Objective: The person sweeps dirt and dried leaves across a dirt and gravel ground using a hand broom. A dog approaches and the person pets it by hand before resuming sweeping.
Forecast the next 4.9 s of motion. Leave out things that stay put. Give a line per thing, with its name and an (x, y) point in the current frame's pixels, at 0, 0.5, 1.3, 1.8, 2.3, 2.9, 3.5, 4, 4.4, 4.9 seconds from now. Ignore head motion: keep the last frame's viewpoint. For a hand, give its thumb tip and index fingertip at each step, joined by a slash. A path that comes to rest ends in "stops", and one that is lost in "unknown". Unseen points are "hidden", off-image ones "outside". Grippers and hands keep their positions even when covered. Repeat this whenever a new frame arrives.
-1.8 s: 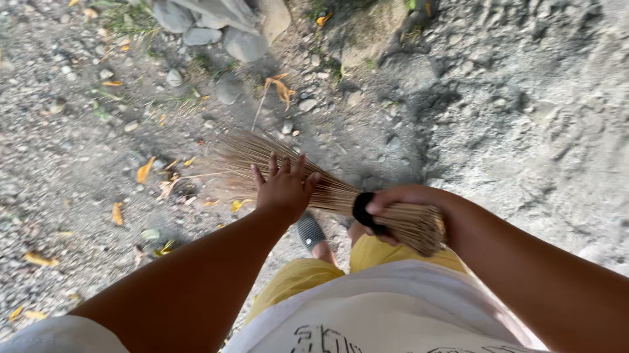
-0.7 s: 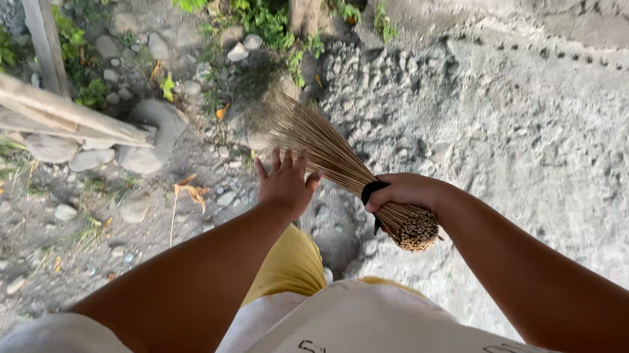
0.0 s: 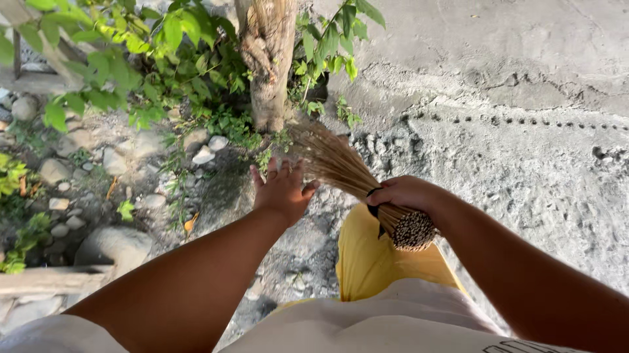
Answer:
straw hand broom with black band: (362, 184) (369, 86) (395, 52) (448, 24) (448, 83) (395, 77) (392, 90) (339, 87) (368, 67) (366, 120)
left hand: (319, 182)/(302, 158) (351, 84)/(330, 75) (388, 36)/(363, 37) (406, 32)/(380, 35) (400, 66)/(374, 67) (374, 101)/(342, 109) (378, 83)/(350, 92) (373, 104)/(343, 115) (375, 111)/(345, 122) (379, 133)/(347, 143)
right hand: (371, 201)/(377, 195) (373, 106)/(374, 102) (407, 50)/(404, 61) (473, 13)/(471, 34) (482, 64)/(449, 78) (408, 63)/(410, 78) (408, 80)/(395, 94) (353, 95)/(348, 92) (384, 53)/(385, 63) (385, 123)/(377, 123)

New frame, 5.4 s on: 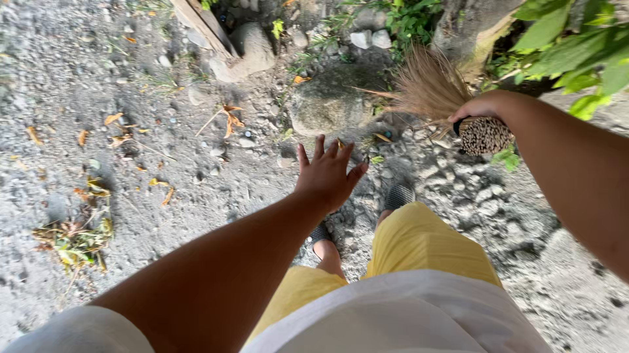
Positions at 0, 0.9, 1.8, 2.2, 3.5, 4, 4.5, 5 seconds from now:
straw hand broom with black band: (447, 106) (438, 127) (307, 219) (263, 236) (176, 239) (210, 188) (254, 103) (211, 75)
dried orange leaf with long stem: (231, 119) (231, 119) (231, 119) (231, 119) (231, 119) (231, 119) (231, 119) (139, 114)
left hand: (364, 164)/(349, 141) (364, 176)/(353, 151) (243, 225)/(240, 200) (242, 239)/(239, 214) (191, 254)/(183, 237) (181, 243)/(175, 229) (200, 155)/(191, 153) (199, 115)/(187, 119)
right hand: (444, 124)/(460, 118) (441, 126)/(454, 130) (320, 229)/(325, 236) (267, 245)/(274, 249) (195, 237)/(205, 246) (188, 160)/(192, 170) (266, 103)/(282, 112) (222, 47)/(235, 69)

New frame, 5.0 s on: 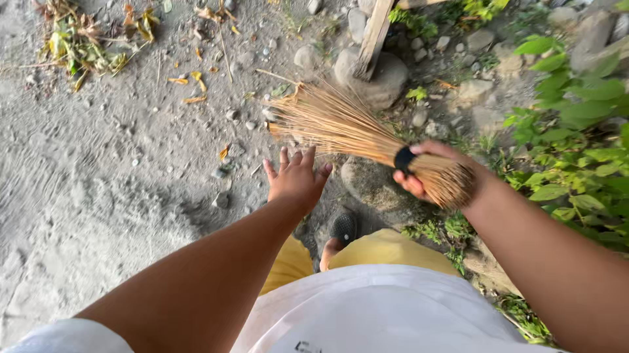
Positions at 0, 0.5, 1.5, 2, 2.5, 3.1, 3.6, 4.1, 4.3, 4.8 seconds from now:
straw hand broom with black band: (374, 145) (287, 101) (155, 88) (197, 59) outside (178, 46) outside (117, 24) outside outside
dried orange leaf with long stem: (283, 103) (171, 29) (171, 29) (171, 29) (171, 29) (171, 29) outside outside stops
left hand: (329, 163)/(311, 143) (259, 120)/(245, 104) (134, 130)/(123, 125) (135, 123)/(124, 125) (181, 37)/(168, 42) (159, 54)/(145, 68) (149, 37)/(138, 47) (40, 82)/(34, 93) (32, 77)/(27, 86) outside
right hand: (413, 147)/(395, 161) (287, 66)/(275, 79) (171, 84)/(176, 107) (199, 37)/(213, 57) outside (183, 21)/(194, 35) outside outside/(132, 12) outside outside/(1, 81)

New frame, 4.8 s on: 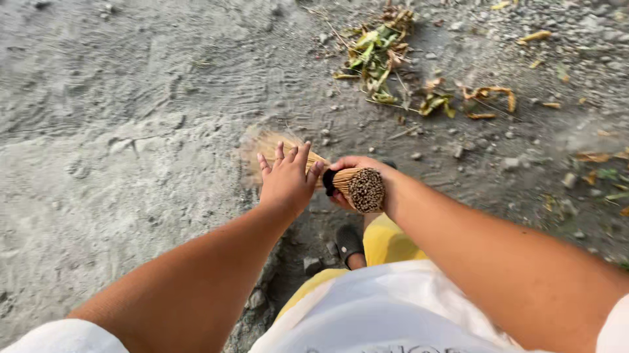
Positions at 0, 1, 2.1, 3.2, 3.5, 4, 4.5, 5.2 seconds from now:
straw hand broom with black band: (324, 176) (333, 25) outside outside outside outside outside outside
pile of green and dried leaves: (378, 57) (378, 57) outside outside outside outside outside outside
left hand: (321, 163)/(305, 142) (317, 16)/(300, 13) outside outside outside outside outside outside
right hand: (331, 167)/(328, 180) (348, 10)/(342, 29) outside outside outside outside outside outside

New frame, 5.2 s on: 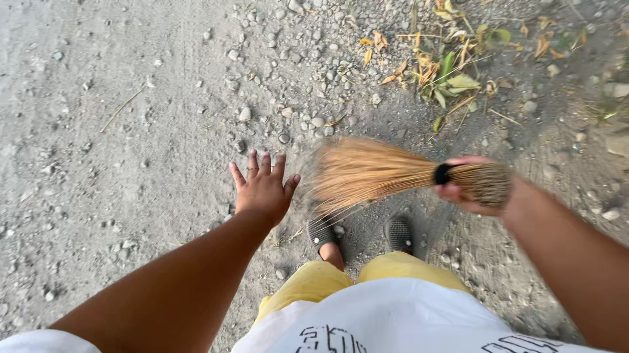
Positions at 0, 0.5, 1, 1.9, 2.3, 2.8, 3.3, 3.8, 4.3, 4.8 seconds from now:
straw hand broom with black band: (413, 175) (333, 156) (483, 78) outside outside (532, 36) outside outside (199, 22) outside
pile of green and dried leaves: (447, 76) (447, 76) outside outside outside (483, 14) stops
left hand: (297, 177)/(281, 154) (316, 152)/(301, 127) (334, 109)/(317, 90) outside outside outside outside outside (162, 9)/(152, 9) outside
right hand: (447, 161)/(442, 172) (360, 150)/(353, 171) (504, 70)/(495, 93) outside/(572, 6) outside (571, 8)/(551, 42) outside/(351, 2) outside/(233, 2) (217, 6)/(213, 22) outside

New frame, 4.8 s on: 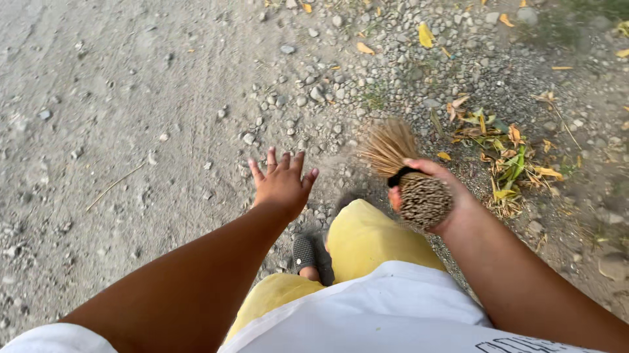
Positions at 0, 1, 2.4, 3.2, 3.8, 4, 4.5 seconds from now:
straw hand broom with black band: (403, 172) outside outside outside outside outside outside
left hand: (315, 170)/(300, 150) outside outside outside outside outside outside
right hand: (413, 162)/(403, 176) outside outside outside outside outside outside

